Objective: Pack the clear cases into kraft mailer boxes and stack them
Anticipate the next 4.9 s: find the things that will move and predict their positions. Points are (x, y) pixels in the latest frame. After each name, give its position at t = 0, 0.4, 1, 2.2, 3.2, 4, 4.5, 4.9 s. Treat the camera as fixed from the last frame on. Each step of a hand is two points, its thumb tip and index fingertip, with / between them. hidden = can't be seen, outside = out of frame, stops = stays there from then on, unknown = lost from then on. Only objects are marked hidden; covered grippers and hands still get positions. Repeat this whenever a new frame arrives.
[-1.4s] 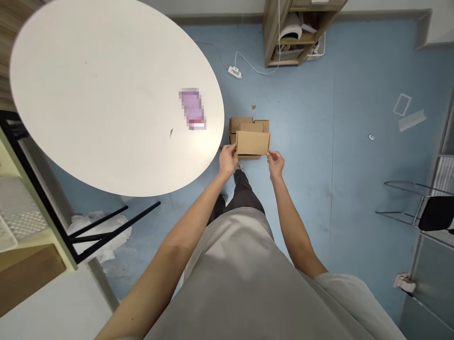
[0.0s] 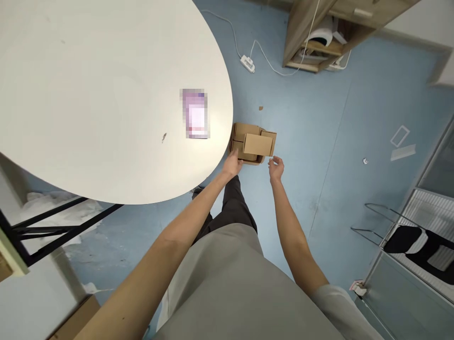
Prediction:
left hand: (243, 161)/(240, 150) (209, 195)/(214, 184) outside unknown

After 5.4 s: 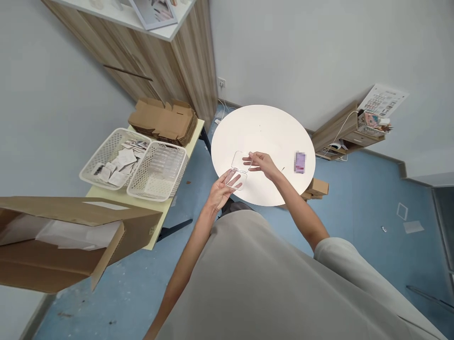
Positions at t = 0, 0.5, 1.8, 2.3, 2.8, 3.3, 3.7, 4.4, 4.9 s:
clear hinged plastic case: (237, 170) (234, 170) (229, 148) stops
card of reddish press-on nails: hidden hidden hidden hidden hidden (122, 162) (127, 147) (205, 159) (220, 147)
left hand: (235, 188)/(233, 169) (232, 185)/(227, 166) (191, 162)/(185, 150) (154, 164)/(139, 156) (128, 175)/(110, 171) (129, 182)/(112, 179) (141, 165)/(128, 163) (195, 158)/(199, 163) (215, 150)/(215, 155)
right hand: (247, 151)/(249, 159) (237, 167)/(240, 174) unknown

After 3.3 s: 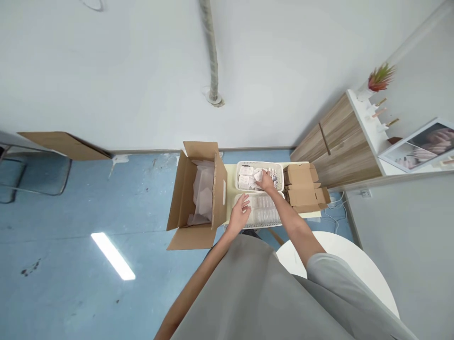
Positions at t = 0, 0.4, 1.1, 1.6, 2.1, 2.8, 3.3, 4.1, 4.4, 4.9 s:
card of reddish press-on nails: (258, 176) (275, 193) (295, 273) (316, 289) (314, 306) outside outside outside outside outside
left hand: (249, 207)/(247, 192) (264, 206)/(262, 193) (292, 265)/(287, 262) (310, 286)/(302, 278) (311, 316)/(309, 309) (323, 337)/(313, 320) outside outside outside outside
right hand: (256, 182)/(261, 171) (276, 192)/(274, 192) (306, 272)/(295, 270) (328, 301)/(323, 296) (323, 312)/(315, 307) outside outside outside outside outside

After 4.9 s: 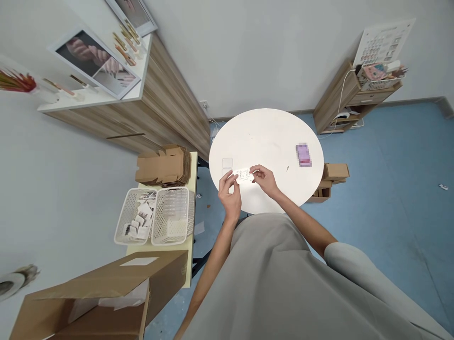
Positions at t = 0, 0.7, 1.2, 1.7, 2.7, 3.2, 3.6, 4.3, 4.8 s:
clear hinged plastic case: (227, 166) (227, 166) (227, 166) (234, 178) (245, 182) (246, 183) (249, 187) (248, 188) (227, 171)
card of reddish press-on nails: (244, 176) (241, 175) (239, 170) (252, 173) (246, 187) (247, 186) (249, 188) (248, 187) (227, 171)
left hand: (236, 181)/(239, 176) (234, 177)/(233, 173) (226, 177)/(224, 172) (246, 196)/(244, 187) (240, 189)/(236, 181) (240, 183)/(236, 178) (243, 187)/(239, 185) (245, 193)/(244, 194) (220, 186)/(221, 186)
right hand: (251, 176)/(250, 174) (245, 173)/(246, 171) (243, 167)/(246, 169) (255, 171)/(259, 173) (249, 180)/(250, 180) (251, 177)/(249, 177) (254, 185)/(254, 185) (254, 190)/(255, 193) (234, 176)/(234, 179)

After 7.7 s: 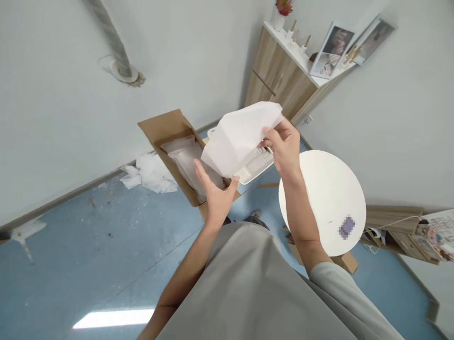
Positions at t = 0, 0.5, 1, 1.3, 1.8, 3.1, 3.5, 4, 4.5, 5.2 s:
clear hinged plastic case: (297, 176) (297, 176) (297, 176) (297, 176) (297, 176) (297, 176) (297, 176) (297, 176) (295, 178) (297, 200)
card of reddish press-on nails: (297, 176) (297, 176) (297, 176) (297, 176) (297, 176) (297, 176) (297, 176) (297, 176) (295, 178) (298, 200)
white foam wrapping sheet: (240, 139) (312, 165) (310, 196) (300, 195) (300, 195) (299, 195) (299, 195) (303, 191) (303, 196) (303, 196)
left hand: (238, 177)/(199, 157) (313, 188)/(300, 163) (312, 197)/(306, 196) (301, 195)/(298, 196) (305, 196)/(298, 195) (294, 192)/(292, 194) (297, 189)/(294, 192) (299, 184)/(296, 183) (290, 181)/(295, 174) (291, 201)/(299, 198)
right hand: (263, 125)/(259, 115) (352, 156)/(344, 157) unknown

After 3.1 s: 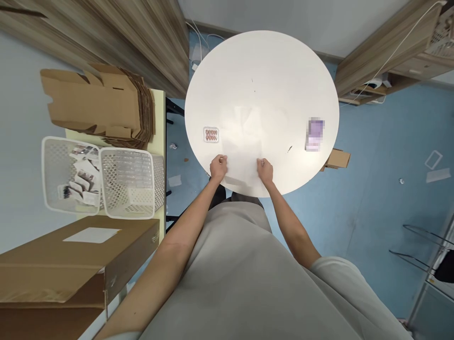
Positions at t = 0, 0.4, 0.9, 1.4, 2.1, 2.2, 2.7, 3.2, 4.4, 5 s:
clear hinged plastic case: (211, 135) (211, 135) (211, 135) (213, 138) (237, 161) (237, 162) (236, 164) hidden hidden hidden
card of reddish press-on nails: (211, 135) (211, 135) (211, 135) (213, 138) (238, 161) (238, 162) (236, 164) hidden hidden hidden
white foam wrapping sheet: (242, 146) (242, 145) (244, 136) (248, 142) (248, 142) (248, 142) (247, 135) (239, 130) stops
left hand: (226, 156)/(227, 159) (226, 151)/(227, 155) (225, 141)/(222, 140) (212, 147)/(211, 131) (233, 168)/(240, 154) (232, 168)/(240, 154) (232, 167)/(237, 152) (227, 162)/(228, 162) (238, 167)/(244, 159) (232, 172)/(242, 157)
right hand: (258, 158)/(261, 165) (258, 158)/(261, 166) (262, 142)/(264, 153) (260, 155)/(263, 161) (260, 171)/(260, 174) (261, 171)/(260, 174) (237, 168)/(237, 171) (227, 169)/(226, 168) (240, 161)/(240, 168) (246, 167)/(239, 157)

